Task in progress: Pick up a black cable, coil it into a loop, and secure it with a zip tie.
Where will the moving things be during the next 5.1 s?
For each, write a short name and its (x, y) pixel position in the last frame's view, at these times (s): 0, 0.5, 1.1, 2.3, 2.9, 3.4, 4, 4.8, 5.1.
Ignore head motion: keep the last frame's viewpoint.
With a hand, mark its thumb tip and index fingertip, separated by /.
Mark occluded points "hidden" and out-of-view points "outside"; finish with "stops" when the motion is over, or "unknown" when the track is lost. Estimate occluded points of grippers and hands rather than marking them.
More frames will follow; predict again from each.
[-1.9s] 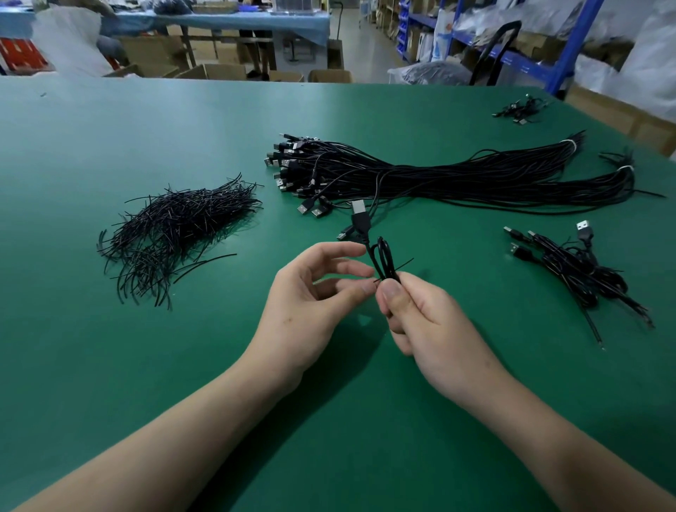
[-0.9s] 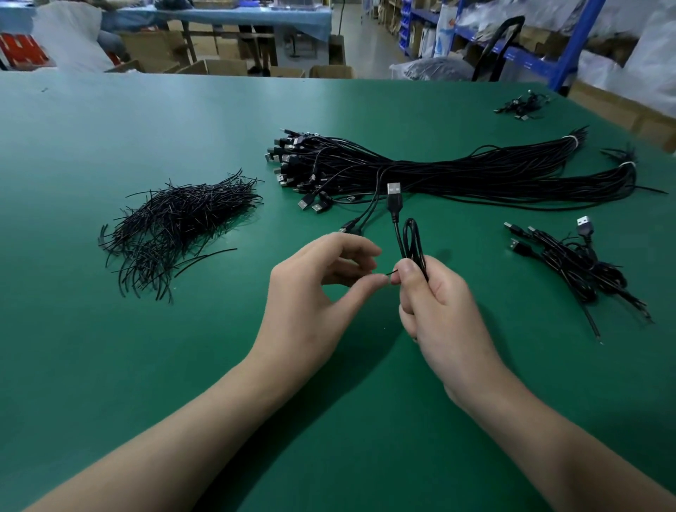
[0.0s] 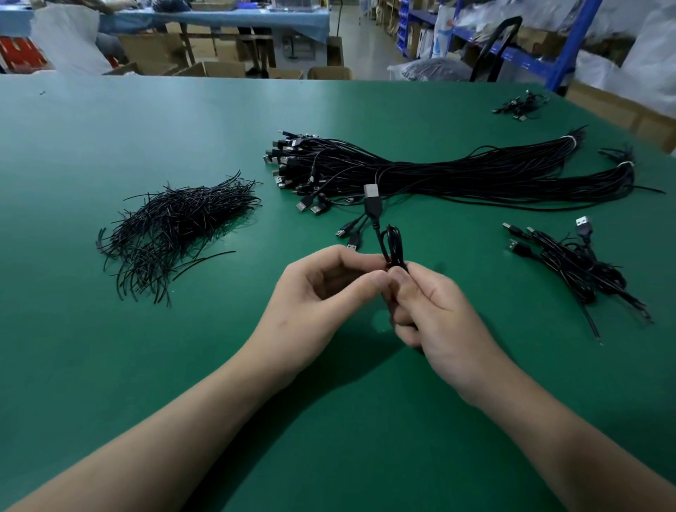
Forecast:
black USB cable: (395, 255) (390, 260) (378, 265) (375, 267) (361, 261) (361, 275) (366, 283) (376, 301) (383, 308)
thin black twist tie: (389, 268) (384, 270) (400, 265) (396, 279) (383, 269) (378, 271) (385, 271) (390, 286) (391, 293)
left hand: (376, 278)/(381, 273) (377, 272)/(387, 275) (372, 281)/(361, 263) (381, 288)/(377, 247) (376, 276)/(371, 260) (371, 273)/(372, 257) (379, 275)/(385, 266) (387, 294)/(394, 270) (387, 299)/(400, 288)
right hand: (390, 268)/(375, 294) (388, 273)/(379, 301) (378, 279)/(377, 320) (386, 282)/(395, 321) (370, 291)/(364, 314) (380, 279)/(387, 278) (398, 273)/(398, 286) (384, 279)/(396, 300) (393, 280)/(409, 307)

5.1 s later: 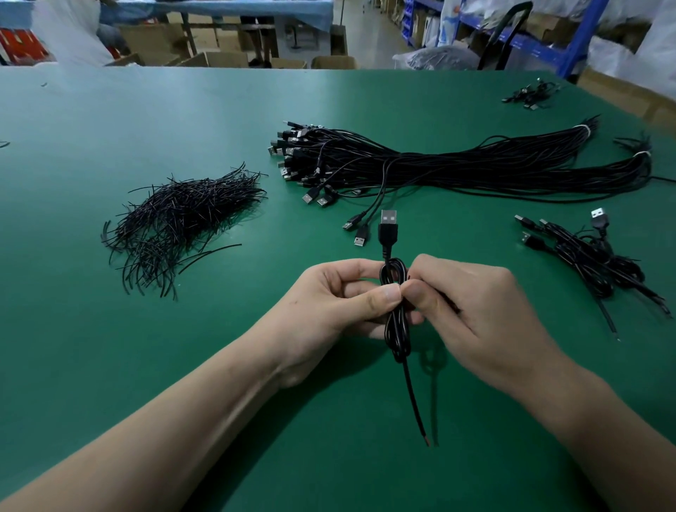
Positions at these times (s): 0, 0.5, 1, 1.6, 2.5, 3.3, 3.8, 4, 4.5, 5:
black USB cable: (395, 302) (398, 297) (401, 273) (423, 298) (434, 288) (415, 269) (406, 287) (405, 270) (432, 304) (409, 286)
thin black twist tie: (404, 287) (404, 282) hidden hidden hidden (421, 274) (415, 273) stops
left hand: (400, 293)/(413, 282) (405, 291)/(409, 270) (403, 276)/(404, 257) (407, 274)/(416, 268) (409, 274)/(405, 266) (410, 277)/(400, 269) (408, 258)/(396, 312) (417, 279)/(404, 287) (394, 257)/(411, 260) (416, 277)/(407, 309)
right hand: (406, 274)/(421, 302) (405, 268)/(427, 306) (409, 263)/(425, 302) (408, 253)/(403, 300) (404, 261)/(428, 292) (414, 265)/(438, 297) (421, 247)/(445, 296) (414, 244)/(414, 296) (399, 274)/(435, 296) (415, 249)/(439, 299)

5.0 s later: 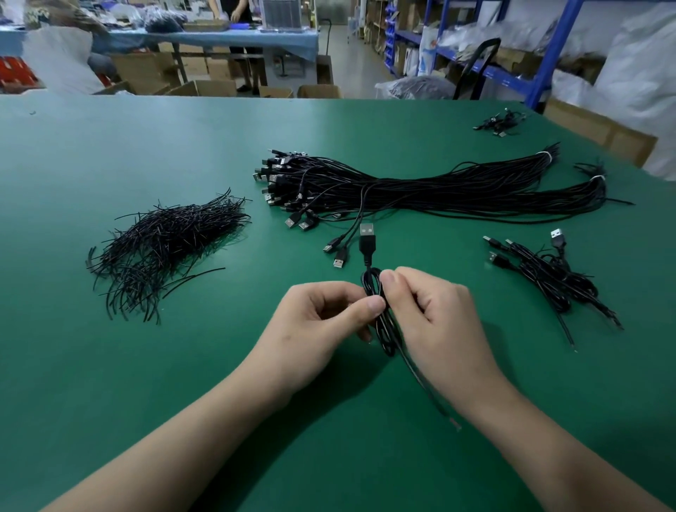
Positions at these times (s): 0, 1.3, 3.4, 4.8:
black USB cable: (379, 306) (482, 234) hidden hidden
black USB cable: (355, 226) (356, 220) (328, 96) (401, 168)
left hand: (384, 298)/(378, 328) (349, 249)/(351, 248) (330, 81)/(341, 90) (392, 123)/(369, 122)
right hand: (385, 271)/(408, 317) (483, 243)/(494, 240) (379, 180)/(373, 169) (414, 185)/(419, 226)

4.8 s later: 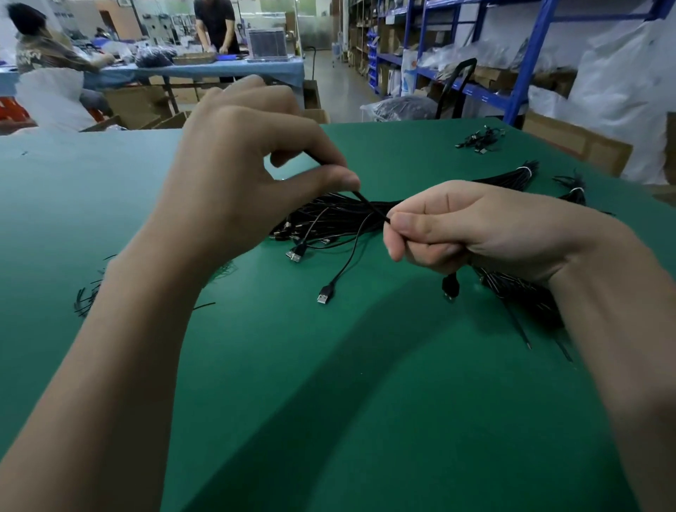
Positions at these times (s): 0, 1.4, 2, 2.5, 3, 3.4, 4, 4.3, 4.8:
black USB cable: (375, 209) (394, 219) (442, 149) (388, 193) (409, 178) (429, 141) (367, 210) (366, 225) (379, 239)
left hand: (362, 169)/(342, 166) (378, 191)/(354, 203) (394, 195)/(410, 211) (385, 165)/(363, 186) (366, 168)/(391, 181) (391, 210)/(389, 235) (373, 217)/(359, 221) (366, 232)/(384, 211) (368, 241)/(364, 244)
right hand: (391, 222)/(397, 262) (369, 178)/(360, 230) (445, 84)/(408, 99) (377, 143)/(370, 209) (410, 96)/(386, 100) (414, 123)/(392, 141) (362, 202)/(373, 251) (364, 235)/(371, 273) (370, 230)/(381, 251)

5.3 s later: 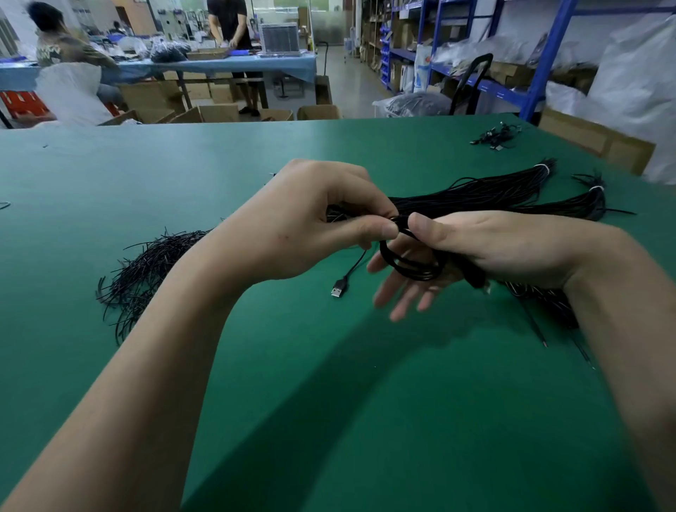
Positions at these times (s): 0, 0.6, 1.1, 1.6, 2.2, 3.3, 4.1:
black USB cable: (410, 248) (391, 208) (356, 241) (368, 249) (370, 206) (383, 308) (349, 328)
thin black twist tie: (202, 300) (202, 300) (202, 300) (202, 300) (202, 300) (219, 300) (332, 313)
left hand: (393, 224)/(391, 231) (370, 189)/(374, 183) (362, 235)/(353, 253) (372, 238)/(357, 275) (352, 196)/(370, 225) (217, 287)/(216, 289) (339, 299)/(337, 295)
right hand: (403, 224)/(378, 273) (397, 187)/(411, 239) (347, 246)/(369, 256) (351, 260)/(380, 264) (367, 189)/(375, 233) (377, 287)/(369, 314) (341, 313)/(333, 343)

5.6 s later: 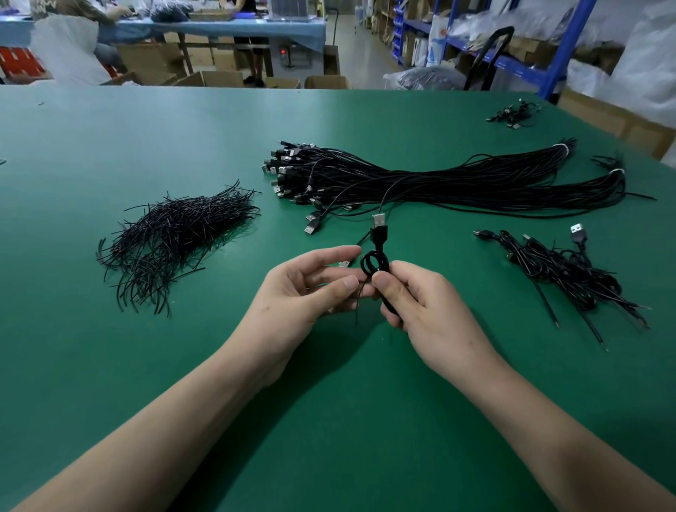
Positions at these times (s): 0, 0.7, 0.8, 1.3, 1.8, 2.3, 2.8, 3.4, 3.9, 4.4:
black USB cable: (379, 281) (367, 277) (370, 277) (378, 268) (367, 272) (367, 278) (368, 282) (365, 282) (354, 279) (345, 276)
thin black twist tie: (358, 298) (355, 299) (354, 298) (367, 283) (376, 271) (381, 284) (384, 286) (376, 272) (371, 268) (359, 269)
left hand: (354, 282)/(359, 253) (357, 290)/(353, 260) (357, 290)/(353, 258) (360, 284)/(362, 246) (359, 280)/(364, 242) (379, 290)/(372, 253) (374, 288)/(374, 255) (368, 276)/(365, 243) (369, 279)/(365, 259) (355, 271)/(357, 254)
right hand: (377, 272)/(375, 302) (368, 287)/(379, 315) (371, 284)/(382, 312) (380, 271)/(373, 297) (362, 285)/(342, 294) (368, 301)/(344, 304) (362, 301)/(346, 319) (376, 287)/(347, 293) (358, 287)/(341, 302) (369, 279)/(371, 266)

